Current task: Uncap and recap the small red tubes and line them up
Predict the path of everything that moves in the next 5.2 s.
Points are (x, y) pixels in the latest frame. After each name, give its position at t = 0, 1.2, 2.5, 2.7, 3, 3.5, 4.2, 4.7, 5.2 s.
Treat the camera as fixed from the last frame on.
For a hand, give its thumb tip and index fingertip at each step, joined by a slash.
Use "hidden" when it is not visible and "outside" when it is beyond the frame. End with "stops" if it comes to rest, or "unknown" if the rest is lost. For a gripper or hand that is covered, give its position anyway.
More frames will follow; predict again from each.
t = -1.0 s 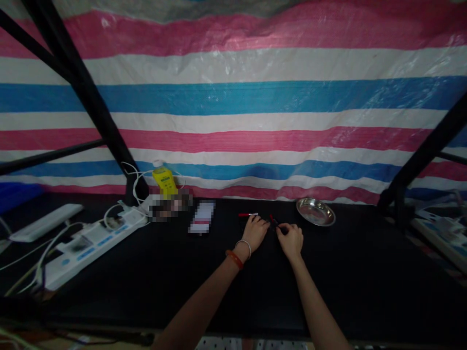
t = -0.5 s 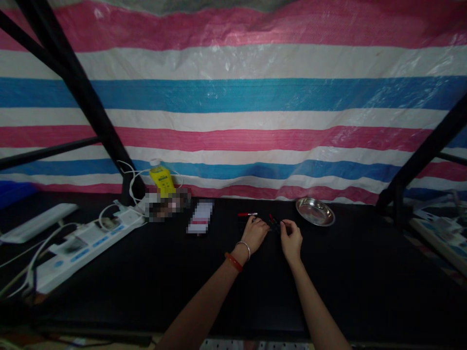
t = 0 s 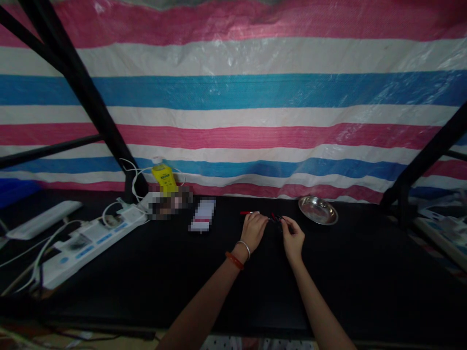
black tube with white tip: hidden hidden hidden hidden (256, 228) (257, 232) (255, 240) stops
left hand: (267, 221)/(270, 221) (268, 222)/(271, 222) (274, 229)/(272, 223) (266, 223)/(258, 228) (263, 224)/(255, 227) (267, 228)/(258, 231) (268, 227)/(260, 234) (271, 229)/(261, 235) (271, 229)/(262, 232)

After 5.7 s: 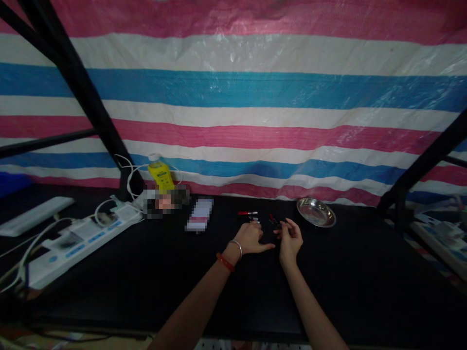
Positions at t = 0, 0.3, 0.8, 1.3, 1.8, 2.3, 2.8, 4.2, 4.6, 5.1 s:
black tube with white tip: (255, 239) (254, 235) (254, 229) (258, 230) (259, 228) (257, 225) (269, 223) (250, 229) stops
left hand: (274, 248)/(258, 243) (278, 247)/(261, 243) (265, 221)/(260, 235) (263, 216)/(261, 232) (261, 215)/(260, 231) (259, 213)/(259, 228) (264, 217)/(261, 228) (241, 214)/(236, 224) stops
right hand: (283, 221)/(287, 219) (283, 221)/(288, 218) (276, 222)/(279, 218) (269, 223)/(271, 217) (269, 222)/(271, 217) (260, 226)/(261, 220) (286, 220)/(286, 221) (257, 231)/(257, 226) (257, 234)/(256, 229) (258, 234)/(256, 230)

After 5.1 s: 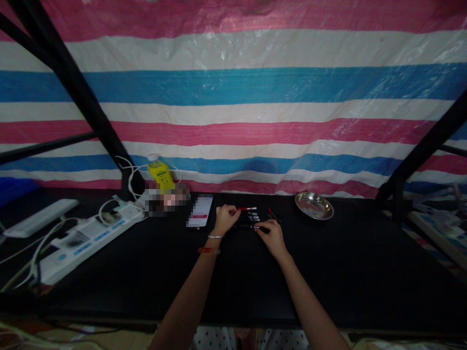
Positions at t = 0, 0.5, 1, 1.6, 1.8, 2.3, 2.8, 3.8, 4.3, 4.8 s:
left hand: (240, 210)/(236, 217) (243, 211)/(240, 217) (256, 218)/(256, 216) (267, 228)/(272, 225) (266, 228)/(271, 226) (266, 229)/(274, 228) (267, 228)/(274, 228) (266, 222)/(271, 221) (266, 220)/(267, 220) (270, 224)/(268, 224)
right hand: (257, 229)/(255, 225) (261, 229)/(256, 228) (278, 223)/(278, 219) (272, 225)/(270, 222) (273, 225)/(269, 222) (273, 226)/(270, 222) (272, 227)/(270, 223) (268, 221)/(269, 217) (274, 220)/(274, 213) (273, 217)/(268, 215)

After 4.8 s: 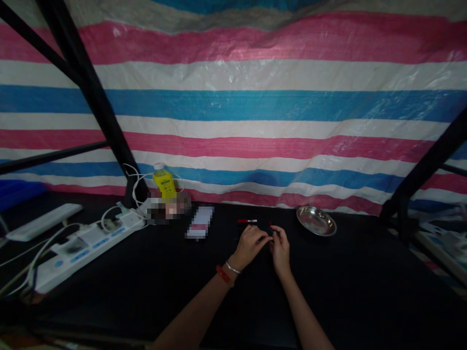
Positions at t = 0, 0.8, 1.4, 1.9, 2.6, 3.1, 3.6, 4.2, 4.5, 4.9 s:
black tube with white tip: hidden (250, 231) (250, 231) (250, 231) (252, 225) (253, 222) (256, 225) (259, 225) (262, 226) (265, 230)
left hand: (271, 237)/(269, 238) (279, 246)/(280, 245) (272, 242)/(278, 228) (253, 225)/(249, 228) (245, 218)/(242, 222) (246, 222)/(249, 214) (247, 221)/(251, 214) (250, 223)/(254, 216) (253, 225)/(258, 218) (257, 229)/(263, 224)
right hand: (275, 231)/(270, 227) (285, 230)/(274, 231) (270, 232)/(268, 231) (267, 234)/(264, 235) (262, 227)/(260, 224) (265, 227)/(262, 225) (268, 226)/(268, 234) (272, 227)/(271, 228) (276, 230)/(275, 222) (275, 228)/(280, 218)

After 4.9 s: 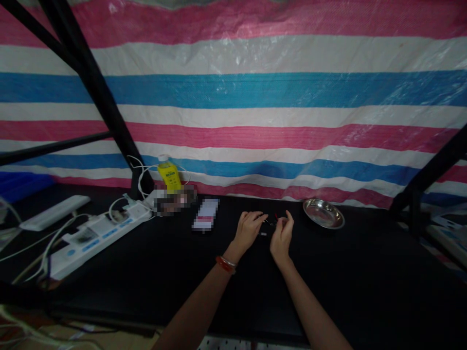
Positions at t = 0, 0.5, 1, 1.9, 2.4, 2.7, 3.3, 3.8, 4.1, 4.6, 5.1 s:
black tube with white tip: (271, 223) (272, 225) (267, 214) (260, 220) (256, 225) stops
left hand: (262, 221)/(269, 216) (264, 223)/(270, 219) (267, 221)/(267, 215) (256, 220)/(256, 219) (249, 225)/(248, 223) (247, 227)/(246, 224) (239, 222)/(241, 222) (275, 230)/(280, 221) (276, 229)/(283, 224) (281, 231)/(284, 234) (278, 225)/(281, 224)
right hand: (281, 221)/(286, 211) (286, 223)/(287, 211) (277, 222)/(277, 209) (273, 217)/(279, 219) (266, 221)/(269, 222) (267, 222)/(267, 223) (289, 219)/(287, 216) (285, 224)/(285, 219) (284, 224)/(283, 219) (285, 224)/(283, 224) (288, 220)/(284, 219)

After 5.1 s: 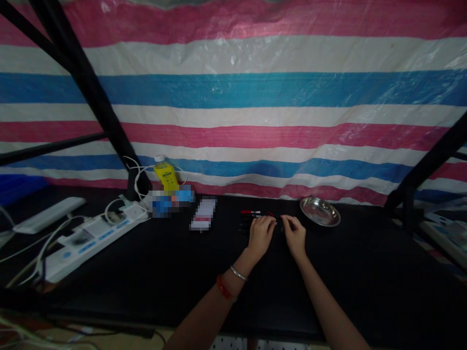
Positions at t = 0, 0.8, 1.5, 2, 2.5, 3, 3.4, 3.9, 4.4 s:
black tube with white tip: (250, 218) (250, 218) (250, 218) (250, 218) (250, 218) (257, 213) (256, 212) (259, 213) (263, 216)
left hand: (275, 223)/(277, 222) (279, 228)/(282, 226) (273, 221)/(276, 218) (263, 214)/(265, 210) (246, 213)/(240, 207) (249, 218)/(255, 206) (248, 215)/(254, 210) (250, 213)/(256, 209) (255, 217)/(262, 211)
right hand: (284, 218)/(281, 217) (282, 219)/(278, 221) (277, 220)/(272, 220) (277, 221)/(275, 216) (274, 223)/(271, 220) (273, 223)/(270, 217) (275, 221)/(272, 216) (273, 223)/(273, 218) (275, 220)/(276, 218)

